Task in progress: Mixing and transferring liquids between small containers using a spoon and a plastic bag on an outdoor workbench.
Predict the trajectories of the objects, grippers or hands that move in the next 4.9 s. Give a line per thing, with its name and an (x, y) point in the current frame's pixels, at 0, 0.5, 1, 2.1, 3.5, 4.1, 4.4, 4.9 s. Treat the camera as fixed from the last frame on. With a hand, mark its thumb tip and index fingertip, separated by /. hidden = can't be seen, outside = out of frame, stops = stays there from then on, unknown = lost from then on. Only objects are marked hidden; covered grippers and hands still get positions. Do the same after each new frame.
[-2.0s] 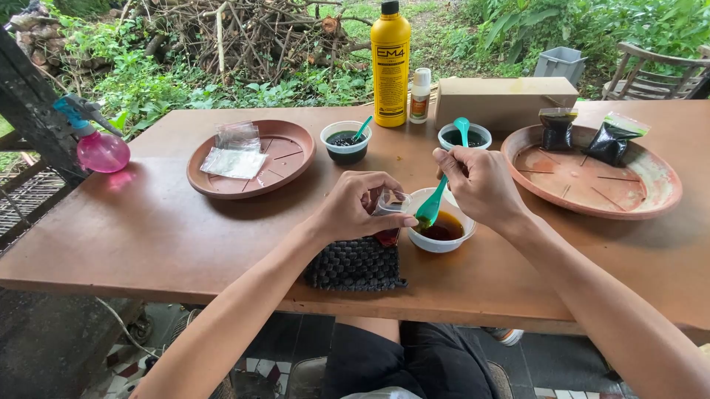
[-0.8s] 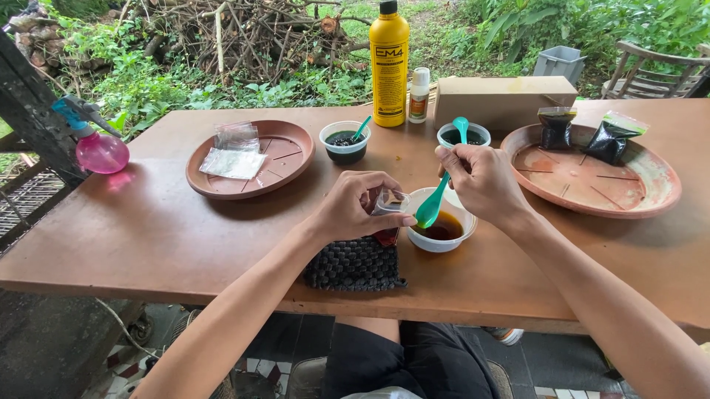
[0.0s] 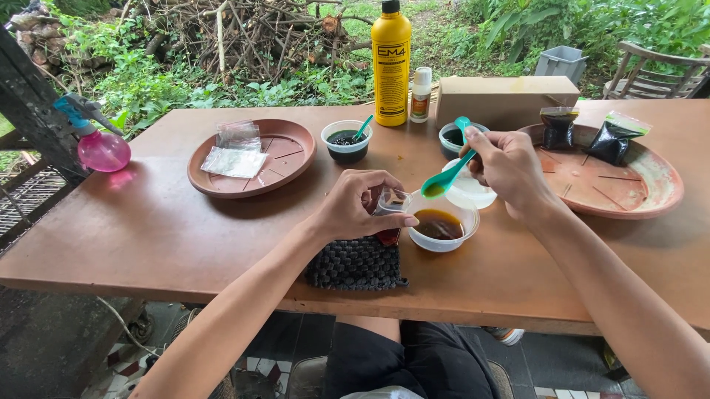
teal plastic spoon: (453, 173) (425, 172) (460, 155) (442, 195) (421, 176) (460, 170) (449, 184) (439, 199)
right hand: (469, 130)/(461, 154) (444, 136)/(435, 157) (499, 106)/(476, 138) (444, 146)/(446, 178) (439, 143)/(431, 162) (483, 114)/(472, 150) (454, 134)/(453, 167) (441, 151)/(442, 183)

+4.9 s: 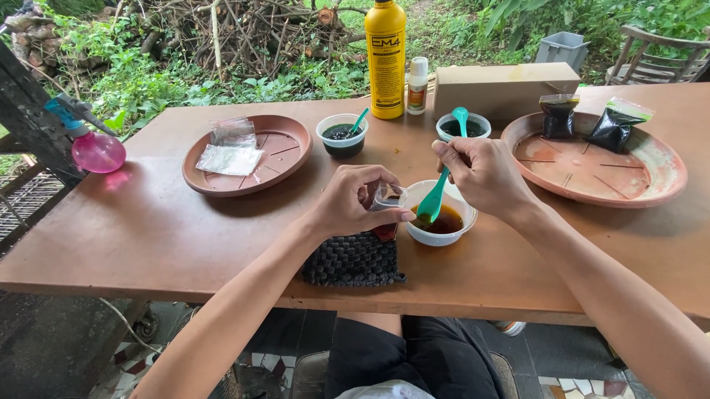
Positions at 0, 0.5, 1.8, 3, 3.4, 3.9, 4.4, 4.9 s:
teal plastic spoon: (437, 192) (447, 177) (428, 165) (449, 171) (447, 173) (446, 176) (444, 178) (442, 180)
right hand: (438, 142)/(440, 175) (453, 134)/(447, 162) (455, 118)/(446, 146) (463, 119)/(459, 153) (454, 124)/(453, 155) (453, 123)/(449, 158) (449, 125)/(447, 159) (444, 127)/(446, 160)

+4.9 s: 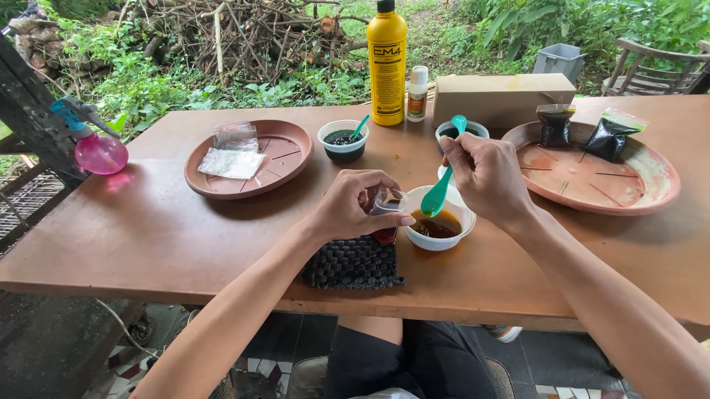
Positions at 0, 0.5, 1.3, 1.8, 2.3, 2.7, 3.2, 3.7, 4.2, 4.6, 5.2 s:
teal plastic spoon: (442, 185) (442, 186) (436, 197) (445, 166) (444, 154) (446, 197) (444, 203) (441, 210) stops
left hand: (410, 221)/(402, 195) (411, 221)/(402, 195) (410, 220)/(403, 195) (409, 220)/(401, 195) (408, 215)/(399, 193) (406, 209)/(395, 189) (409, 214)/(397, 195) (407, 222)/(399, 194) (394, 213)/(393, 182) (380, 209)/(385, 186) (375, 211)/(376, 196)
right hand: (444, 134)/(446, 165) (443, 137)/(445, 167) (441, 147)/(441, 180) (468, 121)/(455, 148) (478, 112)/(461, 136) (446, 150)/(448, 181) (446, 170)/(450, 170) (410, 200)/(397, 193) (402, 210)/(400, 211) (404, 208)/(401, 210) (405, 206)/(393, 204)

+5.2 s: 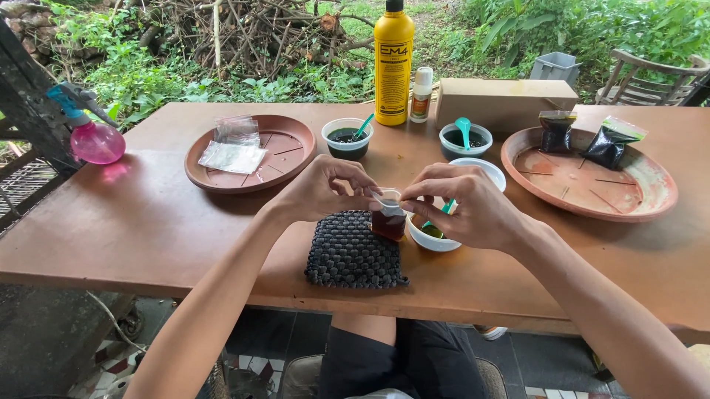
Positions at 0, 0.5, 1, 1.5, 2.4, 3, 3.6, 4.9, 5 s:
left hand: (377, 208)/(379, 193) (373, 203)/(373, 197) (369, 206)/(366, 206) (367, 209)/(366, 204) (379, 209)/(378, 204) (379, 207)/(378, 205) (377, 207)/(378, 204) (365, 204)/(363, 199) (362, 204)/(361, 198)
right hand: (408, 204)/(397, 202) (408, 200)/(395, 197) (407, 200)/(396, 189) (407, 202)/(396, 190) (405, 206)/(393, 187) (407, 205)/(391, 185) (410, 203)/(397, 184) stops

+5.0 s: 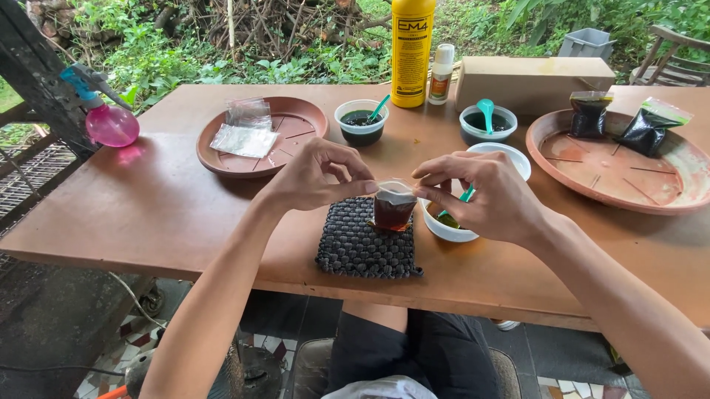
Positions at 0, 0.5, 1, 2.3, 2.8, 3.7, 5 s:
teal plastic spoon: (463, 198) (463, 198) (463, 198) (461, 202) (458, 194) (456, 175) (470, 158)
left hand: (376, 191)/(375, 185) (384, 190)/(385, 186) (393, 186)/(397, 187) stops
right hand: (424, 188)/(412, 176) (428, 188)/(413, 178) (428, 179)/(415, 173) (462, 171)/(473, 178) (447, 175)/(454, 175) (461, 146)/(463, 162) (484, 119)/(490, 148)

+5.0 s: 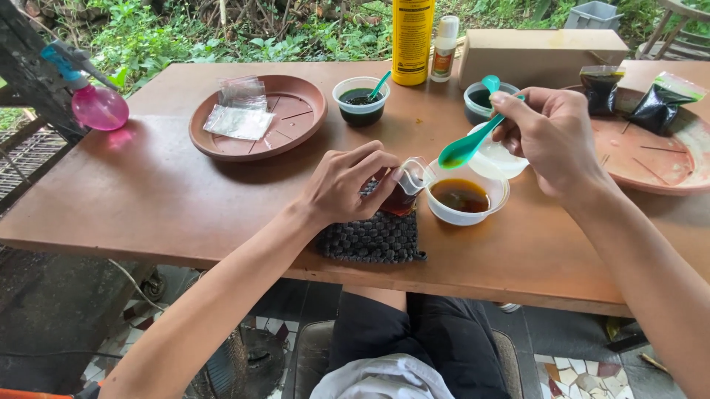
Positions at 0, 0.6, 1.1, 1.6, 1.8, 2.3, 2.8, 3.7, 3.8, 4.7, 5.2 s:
teal plastic spoon: (478, 136) (488, 129) (468, 163) (477, 149) (474, 142) (465, 132) (468, 158) (474, 136) (464, 134) (474, 176) (473, 180)
right hand: (493, 94)/(499, 126) (510, 77)/(510, 105) (475, 120)/(472, 143) (485, 107)/(489, 133) (489, 97)/(490, 126) (487, 98)/(485, 110) (474, 117)/(478, 143) (494, 94)/(496, 124) (487, 89)/(482, 117) (473, 135)/(489, 141) (430, 185)/(431, 169)

